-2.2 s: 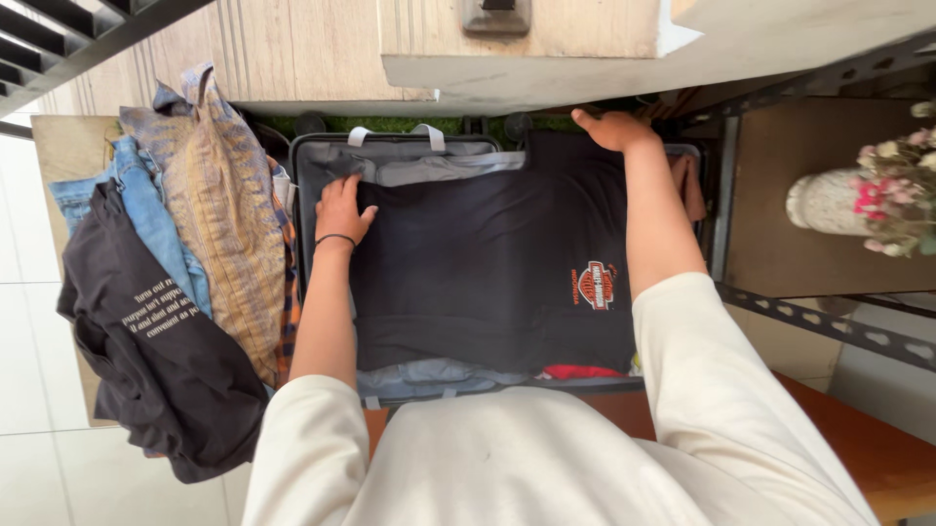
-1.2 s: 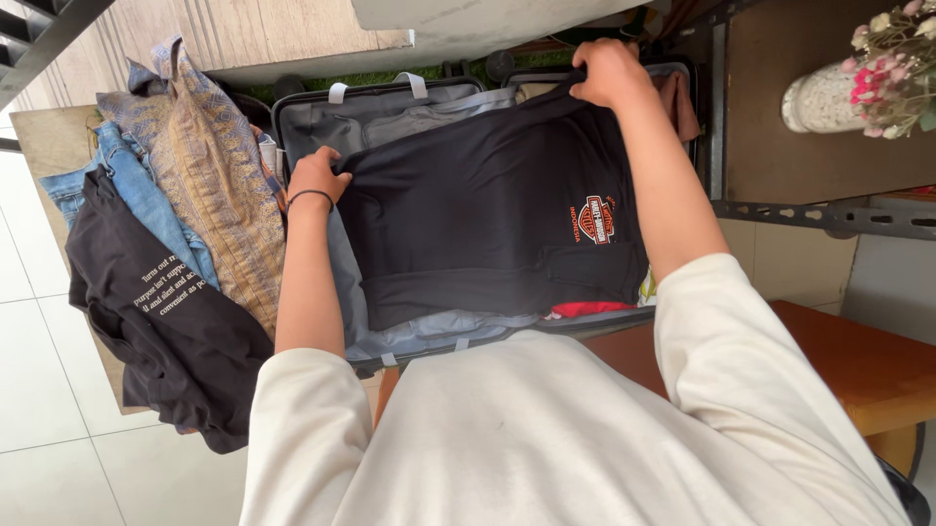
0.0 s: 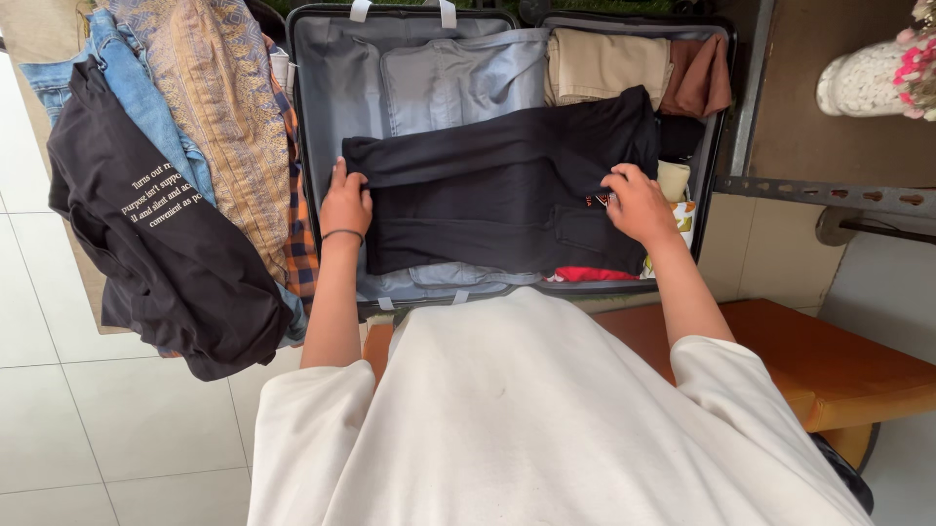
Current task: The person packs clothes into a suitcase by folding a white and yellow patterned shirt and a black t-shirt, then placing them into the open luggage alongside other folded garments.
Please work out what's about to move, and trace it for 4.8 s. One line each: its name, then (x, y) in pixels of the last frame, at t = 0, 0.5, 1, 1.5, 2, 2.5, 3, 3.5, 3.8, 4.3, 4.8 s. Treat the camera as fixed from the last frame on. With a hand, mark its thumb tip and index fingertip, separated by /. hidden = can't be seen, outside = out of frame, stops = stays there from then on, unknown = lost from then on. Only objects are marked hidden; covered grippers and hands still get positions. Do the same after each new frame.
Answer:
black t-shirt with orange logo: (497, 193) (506, 203) (509, 190) (506, 190) (512, 201) (505, 198) (506, 198) (517, 210) (527, 206) (523, 201) (512, 205)
left hand: (365, 191)/(360, 180) (363, 156)/(347, 146) (349, 133)/(336, 136) (349, 131)/(343, 130) (347, 127)/(341, 125) (495, 167)/(482, 128) (426, 163)/(397, 128) (439, 173)/(420, 140) (425, 178)/(406, 144) (543, 218)/(556, 206) (578, 211)/(585, 196)
right hand: (616, 198)/(610, 183) (612, 105)/(637, 93) (691, 79)/(697, 83) (678, 92)/(683, 85) (681, 109)/(687, 99) (511, 173)/(534, 131) (581, 171)/(606, 136) (566, 180)/(581, 144) (637, 189)/(658, 151) (645, 192)/(660, 181) (638, 204)/(645, 197)

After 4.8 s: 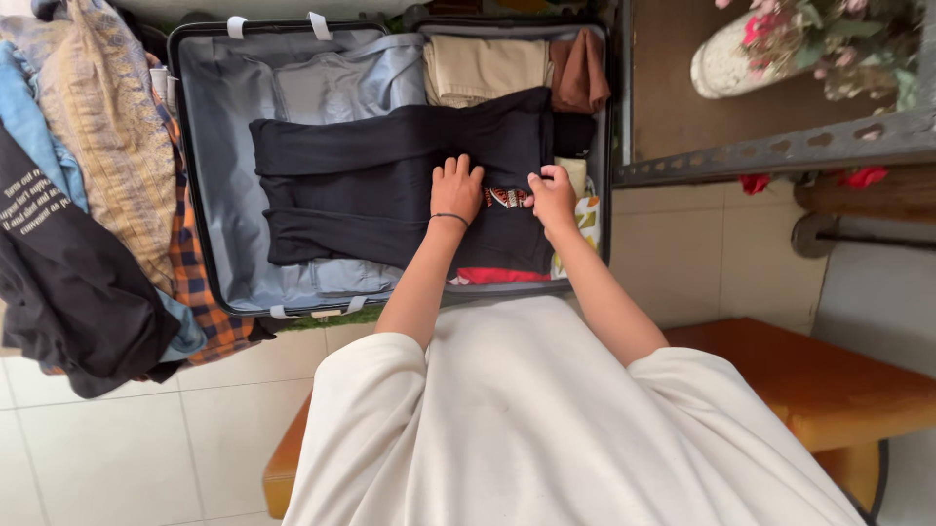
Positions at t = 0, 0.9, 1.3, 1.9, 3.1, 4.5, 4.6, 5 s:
black t-shirt with orange logo: (409, 184) (411, 192) (410, 185) (413, 187) (407, 185) (370, 172) (370, 174) (354, 176)
left hand: (474, 186)/(478, 170) (458, 182)/(464, 172) (459, 141)/(455, 138) (480, 178)/(471, 151) (474, 187)/(459, 150) (209, 130)/(197, 133) (204, 118)/(189, 121) (205, 124)/(180, 122)
right hand: (530, 175)/(538, 169) (527, 183)/(524, 175) (518, 111)/(523, 102) (505, 148)/(504, 119) (526, 167)/(527, 134) (218, 241)/(207, 219) (211, 237)/(203, 219) (194, 234)/(194, 232)

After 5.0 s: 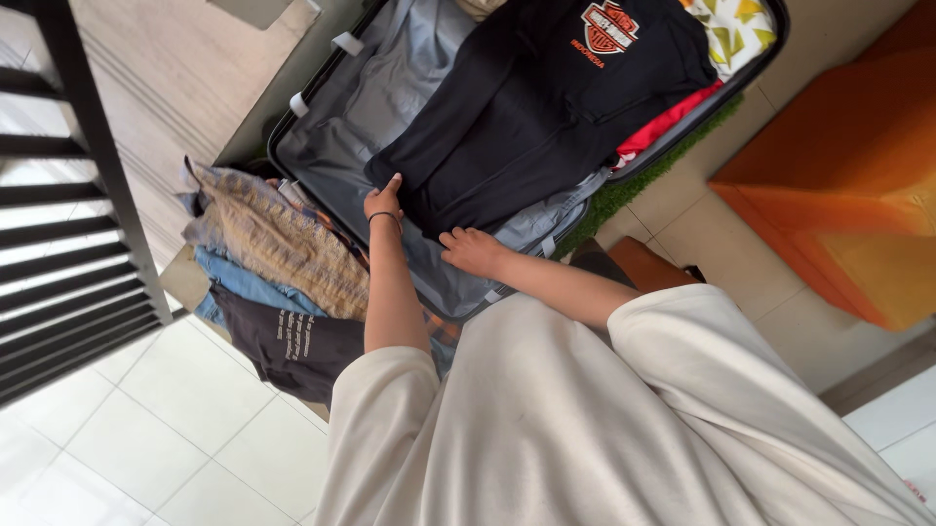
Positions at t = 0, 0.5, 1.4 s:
black t-shirt with orange logo: (526, 117) (517, 118) (548, 91)
left hand: (399, 173)/(381, 187) (384, 177)/(381, 174) (443, 122)/(422, 94)
right hand: (458, 256)/(456, 255) (466, 228)/(461, 218) (523, 194)/(540, 166)

